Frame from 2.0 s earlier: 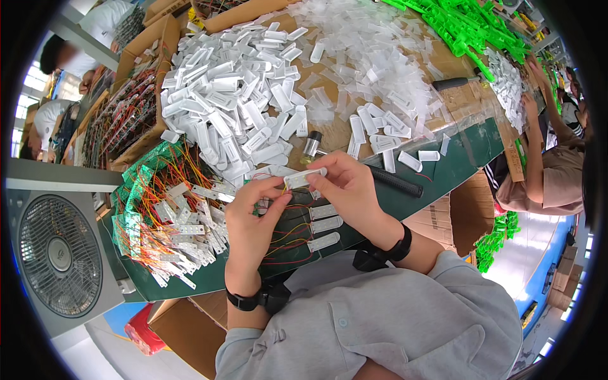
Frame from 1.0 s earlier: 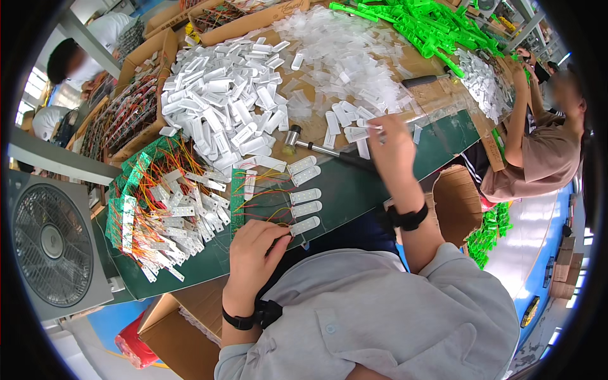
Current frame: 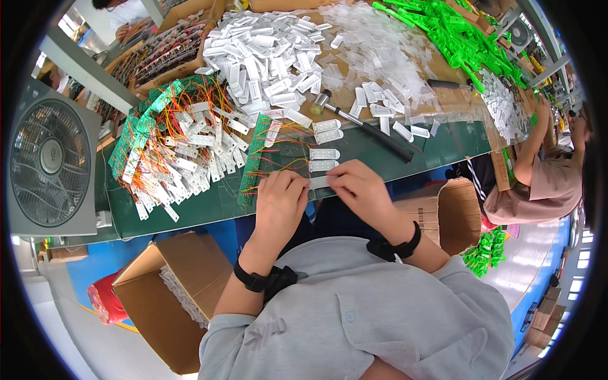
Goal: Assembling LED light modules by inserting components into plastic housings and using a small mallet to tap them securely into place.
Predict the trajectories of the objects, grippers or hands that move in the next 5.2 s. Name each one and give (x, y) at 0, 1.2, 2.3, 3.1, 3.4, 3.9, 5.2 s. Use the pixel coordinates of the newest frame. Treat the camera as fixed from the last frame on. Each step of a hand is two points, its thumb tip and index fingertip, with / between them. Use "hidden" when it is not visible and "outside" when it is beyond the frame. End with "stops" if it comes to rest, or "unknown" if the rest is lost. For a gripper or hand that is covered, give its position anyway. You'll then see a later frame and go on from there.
small mallet with black handle: (366, 126) (366, 126) (352, 115) (361, 190) (373, 188) (346, 192) (392, 158)
left hand: (303, 190)/(305, 183) (305, 199)/(309, 181) (305, 203)/(312, 190) (305, 202)/(313, 190) (305, 202)/(313, 191) (303, 199)/(302, 171) (314, 200)/(311, 186)
right hand: (336, 184)/(336, 180) (326, 193)/(324, 183) (360, 125)/(367, 119) (364, 199)/(364, 189) (375, 195)/(375, 185) (353, 199)/(352, 189) (415, 127)/(420, 121)

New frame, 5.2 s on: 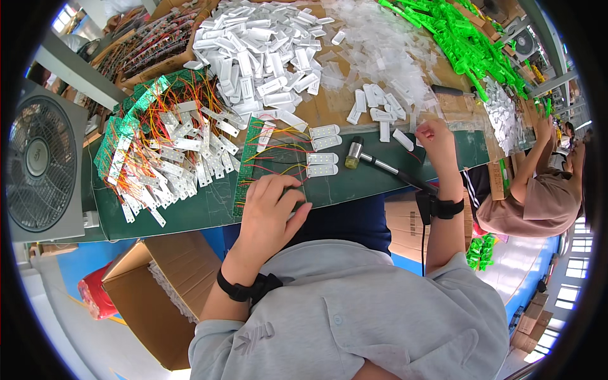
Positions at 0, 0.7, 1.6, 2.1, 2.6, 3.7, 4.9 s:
small mallet with black handle: (388, 168) (388, 168) (388, 168) (388, 168) (388, 168) (388, 168) (343, 183)
white wired LED module: (322, 170) (322, 186) stops
translucent plastic cover: hidden (418, 127) (320, 188) stops
left hand: (305, 210)/(303, 196) (313, 207)/(317, 193) (303, 199)/(311, 184) (303, 200)/(310, 173) (304, 200)/(311, 174) (303, 199)/(306, 171) (304, 199)/(310, 180)
right hand: (414, 133)/(419, 127) (422, 133)/(425, 128) (327, 204)/(329, 196) (329, 197)/(329, 184) (331, 198)/(328, 184) (326, 193)/(325, 184) (347, 196)/(339, 177)

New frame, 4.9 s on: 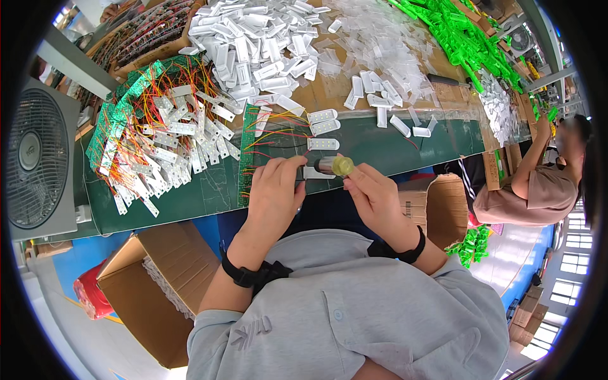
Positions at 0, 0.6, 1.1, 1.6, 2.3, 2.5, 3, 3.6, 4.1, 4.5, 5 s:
small mallet with black handle: (342, 167) (342, 151) (389, 151) (389, 151) (389, 151) (389, 151) (389, 151) (389, 151) (389, 151) (364, 142) (352, 154)
white wired LED module: (317, 173) (319, 173) (323, 178) (319, 207) (309, 204) (306, 203) (300, 201) hidden hidden hidden hidden
white wired LED module: (323, 144) (323, 144) (323, 144) (323, 144) (320, 147) (315, 160) stops
translucent plastic cover: hidden hidden hidden (433, 111) (322, 162) (320, 170) (313, 170) (313, 166) stops
left hand: (300, 185)/(307, 165) (299, 185)/(303, 159) (315, 191)/(324, 176) (311, 214)/(317, 205) (297, 161)/(305, 149) (293, 168)/(302, 157) (295, 181)/(302, 162) (299, 182)/(301, 157) (298, 182)/(304, 167) stops
right hand: (345, 181)/(337, 161) (351, 163)/(342, 141) (412, 115)/(417, 108) (428, 118)/(434, 104) (324, 170)/(325, 153) (320, 179)/(319, 164) (315, 182)/(318, 170) (319, 173)/(317, 161) (319, 174)/(317, 162) (364, 146)/(368, 138) (346, 167)/(344, 152)

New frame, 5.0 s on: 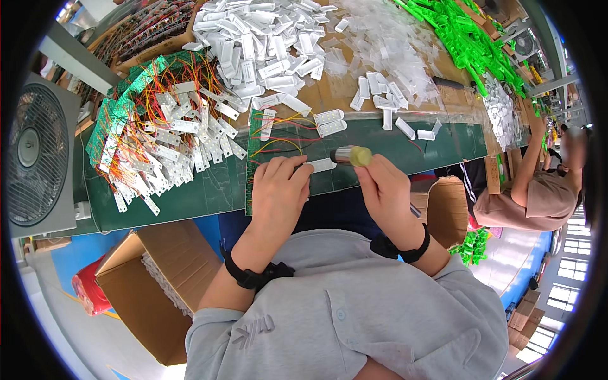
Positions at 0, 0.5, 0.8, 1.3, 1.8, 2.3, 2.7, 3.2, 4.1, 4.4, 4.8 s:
small mallet with black handle: (359, 157) (321, 169) (365, 143) (398, 147) stops
white wired LED module: (321, 164) (328, 162) (321, 166) (321, 176) (317, 195) (316, 201) stops
white wired LED module: (332, 128) (332, 128) (332, 128) (332, 128) (332, 128) (332, 128) (332, 128) (320, 153) stops
translucent plastic cover: hidden hidden hidden hidden hidden hidden hidden (316, 176) (330, 169) (330, 171) (319, 157)
left hand: (304, 182)/(311, 170) (301, 182)/(297, 153) (304, 183)/(308, 160) (304, 187)/(312, 168) (307, 204)/(309, 187) (314, 210)/(308, 195) (315, 210)/(308, 196) (298, 157)/(303, 147) (304, 172)/(311, 145) stops
right hand: (352, 169)/(351, 154) (323, 175)/(318, 155) (367, 146)/(363, 128) (421, 108)/(426, 104) (411, 79)/(421, 81) (413, 87)/(421, 82) (399, 114)/(398, 105) (324, 182)/(326, 172) (331, 162)/(319, 155) (336, 163)/(332, 149) (329, 166)/(329, 155)

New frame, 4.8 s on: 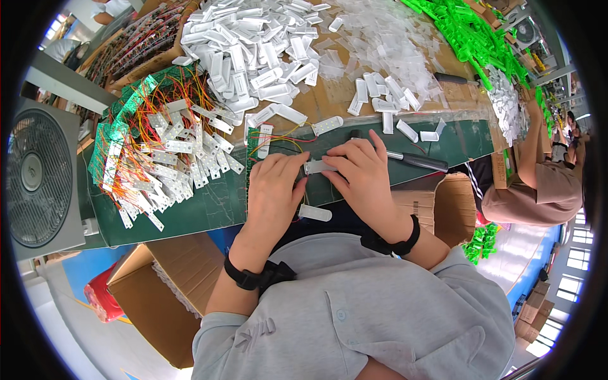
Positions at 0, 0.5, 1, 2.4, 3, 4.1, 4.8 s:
small mallet with black handle: (399, 157) (399, 157) (399, 157) (357, 160) (341, 161) (397, 149) (397, 149)
white wired LED module: (318, 166) (316, 167) (315, 168) (322, 166) (318, 167) (319, 190) (314, 196)
left hand: (303, 181)/(309, 156) (304, 180)/(310, 157) (303, 182)/(310, 158) (304, 180)/(308, 165) (304, 180)/(301, 152) (303, 198)/(306, 184) (305, 177)/(305, 169)
right hand: (329, 174)/(328, 163) (326, 173)/(325, 164) (322, 174)/(322, 166) (359, 176)/(352, 150) (340, 180)/(330, 152) (418, 93)/(420, 86) (375, 129)/(372, 122)

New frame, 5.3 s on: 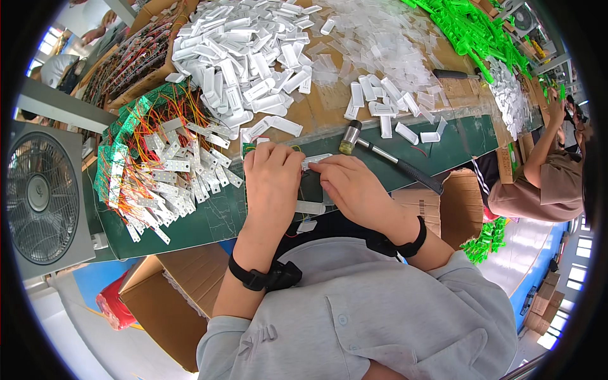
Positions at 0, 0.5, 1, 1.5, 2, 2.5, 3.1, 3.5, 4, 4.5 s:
small mallet with black handle: (390, 158) (390, 158) (390, 158) (390, 158) (366, 145) (339, 164) (326, 162) (335, 154) (366, 138) (376, 158)
green circuit board strip with wires: (249, 149) (249, 149) (249, 149) (249, 149) (249, 149) (249, 149) (249, 149) (249, 149) (253, 176) (293, 186)
translucent plastic cover: (344, 171) (325, 178) (319, 149) (318, 162) (322, 162) (321, 162) hidden hidden hidden hidden
left hand: (297, 168)/(300, 156) (301, 178)/(306, 158) (301, 179)/(307, 139) (302, 179)/(304, 141) (301, 179)/(309, 163) (299, 178)/(309, 163) (303, 178)/(309, 151) (303, 178)/(297, 132) (257, 181)/(244, 171) (289, 196)/(281, 180)
right hand: (322, 186)/(317, 171) (329, 171)/(327, 163) (334, 163)/(330, 153) (336, 168)/(326, 163) (362, 156)/(363, 143) (349, 164)/(352, 158) (331, 170)/(342, 171) (331, 167)/(329, 152) (357, 148)/(350, 129) (292, 225)/(295, 190)

